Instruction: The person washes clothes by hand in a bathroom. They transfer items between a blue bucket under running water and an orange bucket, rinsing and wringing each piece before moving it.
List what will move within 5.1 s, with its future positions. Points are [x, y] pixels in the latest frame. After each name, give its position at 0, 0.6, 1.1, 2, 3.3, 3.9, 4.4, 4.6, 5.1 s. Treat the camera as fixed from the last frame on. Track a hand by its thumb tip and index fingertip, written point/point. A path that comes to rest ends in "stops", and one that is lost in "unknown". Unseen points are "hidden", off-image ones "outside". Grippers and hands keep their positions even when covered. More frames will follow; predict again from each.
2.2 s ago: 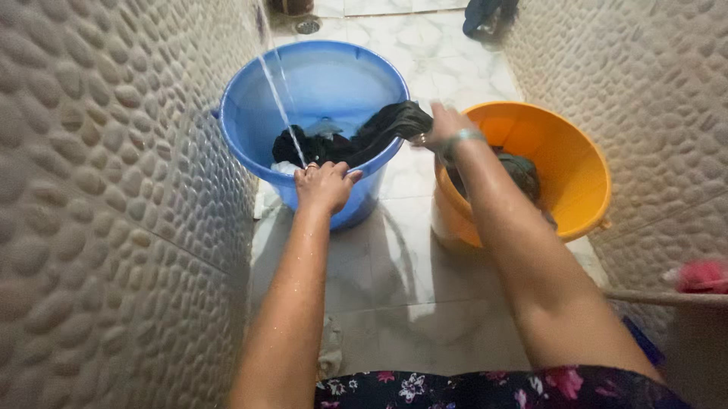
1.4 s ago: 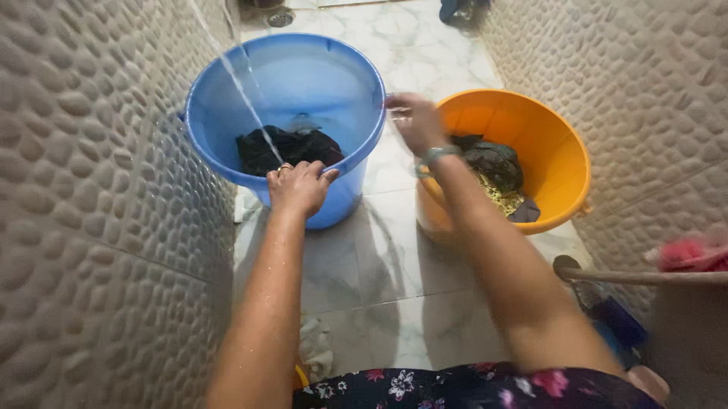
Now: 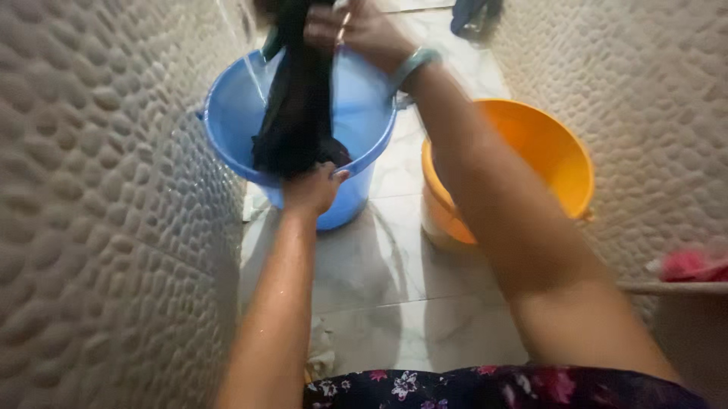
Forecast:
dark teal garment: [298, 85] [299, 126] [299, 126] [299, 126] [299, 126] hidden hidden hidden hidden
yellow-green patterned cloth: [496, 198] [490, 196] [526, 131] [302, 140] [302, 140] hidden hidden hidden hidden
dark grey garment: [459, 182] [459, 182] [459, 182] [459, 182] [390, 56] [289, 145] stops
large orange bucket: [512, 170] [512, 170] [512, 170] [512, 170] [512, 170] [512, 170] [509, 190] [508, 194] [512, 199]
right hand: [340, 45]/outside [485, 217]/[506, 173] [555, 64]/[575, 54] [355, 133]/[358, 116] [435, 19]/outside [404, 144]/[423, 128] [449, 235]/[463, 229] [457, 234]/[457, 241] [441, 212]/[442, 196]

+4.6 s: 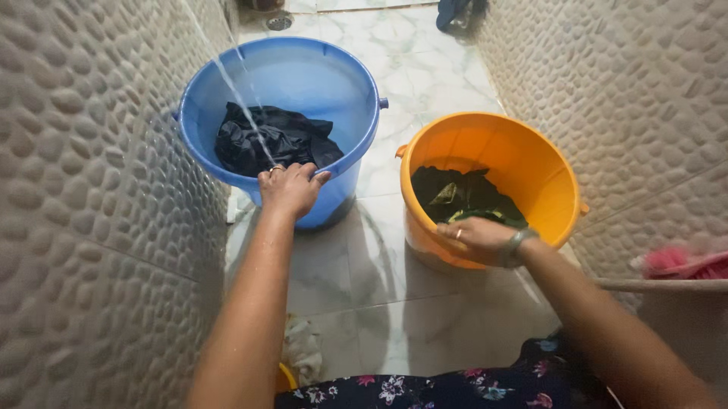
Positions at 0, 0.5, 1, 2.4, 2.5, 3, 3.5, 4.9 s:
plain dark green garment: [472, 195] [473, 196] [523, 64] [428, 194] [391, 212] [296, 87] [326, 161] [326, 161]
green, yellow and maroon cloth: hidden hidden [521, 271] [521, 271] [521, 271] [521, 271] [521, 271] [506, 187]
large orange bucket: [489, 191] [495, 194] [495, 194] [495, 194] [495, 194] [495, 194] [478, 195] [496, 230]
left hand: [327, 173]/[313, 172] [325, 175]/[311, 176] [331, 172]/[315, 159] [405, 233]/[405, 192] [370, 220]/[396, 198] [289, 81]/[277, 67] [409, 205]/[388, 166] [475, 232]/[422, 161]
right hand: [440, 233]/[440, 240] [425, 210]/[425, 193] [562, 23]/[573, 4] [433, 155]/[423, 131] [407, 170]/[394, 151] [437, 240]/[442, 217] [427, 253]/[435, 242] [531, 150]/[534, 137]

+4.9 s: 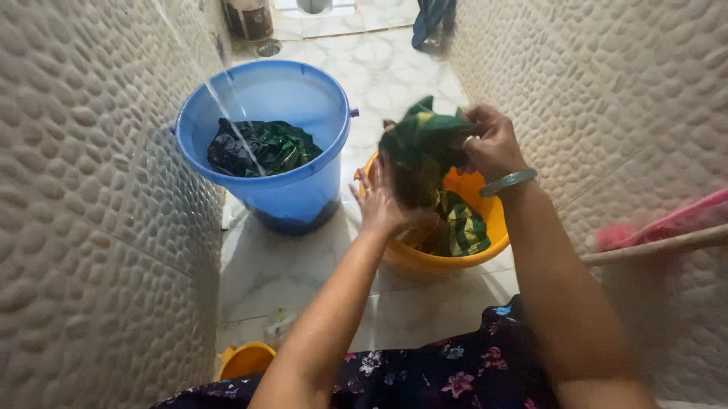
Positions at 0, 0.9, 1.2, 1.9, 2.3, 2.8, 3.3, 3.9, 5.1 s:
green, yellow and maroon cloth: [430, 165] [402, 148] [437, 135] [334, 91] [259, 143] [266, 140] [271, 137] [249, 147] [249, 147]
light blue garment: hidden hidden [416, 229] [416, 229] [416, 229] [416, 229] [416, 229] [416, 229] [421, 134]
left hand: [427, 219]/[378, 158] [357, 132]/[348, 80] [431, 177]/[402, 94] [304, 92]/[287, 40] [331, 167]/[318, 125] [360, 169]/[357, 141] [298, 147]/[268, 153] [398, 215]/[401, 199] [419, 195]/[394, 161]
right hand: [460, 140]/[460, 127] [447, 191]/[442, 181] [466, 138]/[476, 108] [459, 170]/[456, 164] [478, 168]/[475, 165] [460, 189]/[459, 188] [419, 221]/[422, 214] [425, 216]/[428, 210] [481, 46]/[460, 49]

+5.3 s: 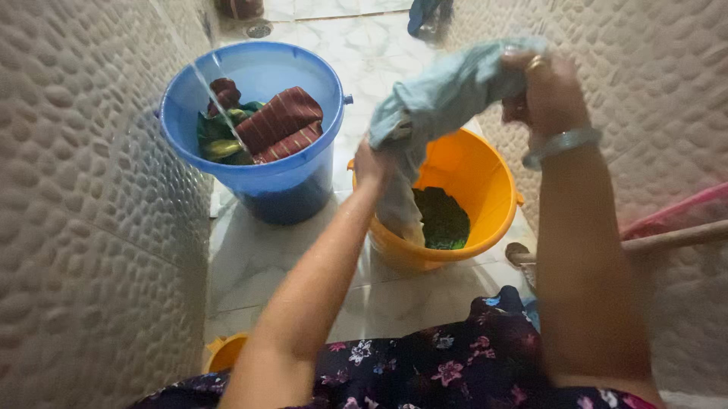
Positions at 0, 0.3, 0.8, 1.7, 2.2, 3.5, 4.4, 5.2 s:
light blue garment: [427, 114] [390, 114] [357, 110] [287, 184] [287, 223] [274, 129] stops
green leaf-print garment: [441, 218] [441, 218] [441, 218] [441, 218] [441, 218] [441, 218] [427, 164] [444, 79]
left hand: [390, 139]/[381, 128] [358, 72]/[364, 56] [315, 50]/[291, 21] [261, 158]/[273, 143] [265, 197]/[273, 185] [408, 203]/[400, 186] [396, 199]/[395, 165] [371, 138]/[368, 121]
right hand: [522, 57]/[505, 71] [430, 191]/[419, 198] [412, 115]/[384, 116] [337, 171]/[321, 170] [252, 252]/[256, 197] [436, 184]/[440, 182] [434, 169]/[437, 172] [498, 24]/[486, 13]

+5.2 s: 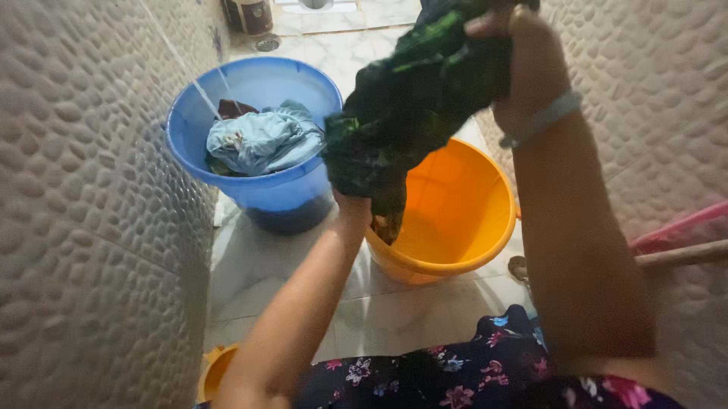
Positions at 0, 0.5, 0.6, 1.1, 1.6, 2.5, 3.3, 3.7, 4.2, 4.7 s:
green leaf-print garment: [409, 108] [369, 93] [371, 83] [399, 149] [391, 193] [287, 96] [272, 150] stops
large orange bucket: [438, 211] [438, 211] [438, 211] [438, 211] [438, 211] [438, 211] [435, 202] [465, 196] [452, 168] [456, 40]
left hand: [365, 151]/[362, 134] [343, 52]/[359, 38] [348, 29]/[367, 13] [371, 120]/[393, 109] [362, 178]/[379, 171] [274, 102]/[248, 79] [338, 184]/[330, 160] [326, 193]/[305, 156] [339, 178]/[310, 179] [342, 184]/[317, 186]
right hand: [492, 37]/[480, 25] [432, 169]/[383, 195] [442, 164]/[385, 186] [447, 159]/[413, 135] [410, 184]/[392, 159] [386, 193]/[394, 209] [358, 243]/[377, 236] [420, 207]/[429, 201] [482, 145]/[484, 142] [501, 30]/[489, 13]

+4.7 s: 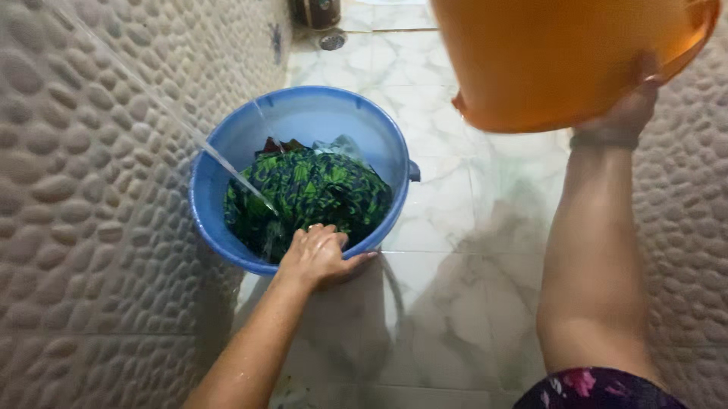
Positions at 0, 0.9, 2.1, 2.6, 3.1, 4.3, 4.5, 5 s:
large orange bucket: [563, 57] [511, 220] [471, 243] stops
small orange mug: outside outside outside [93, 281] [91, 301] [143, 265] [142, 265] [148, 262]
left hand: [373, 257]/[343, 246] [365, 263]/[340, 217] [183, 294]/[182, 281] [165, 289]/[174, 279] [164, 259]/[139, 223] [216, 246]/[194, 209] stops
right hand: [653, 52]/[632, 19] [509, 226]/[528, 221] [210, 360]/[258, 313] [209, 232]/[226, 202] [237, 232]/[247, 213] [238, 239]/[256, 215] [240, 241]/[254, 216] [246, 240]/[257, 215]

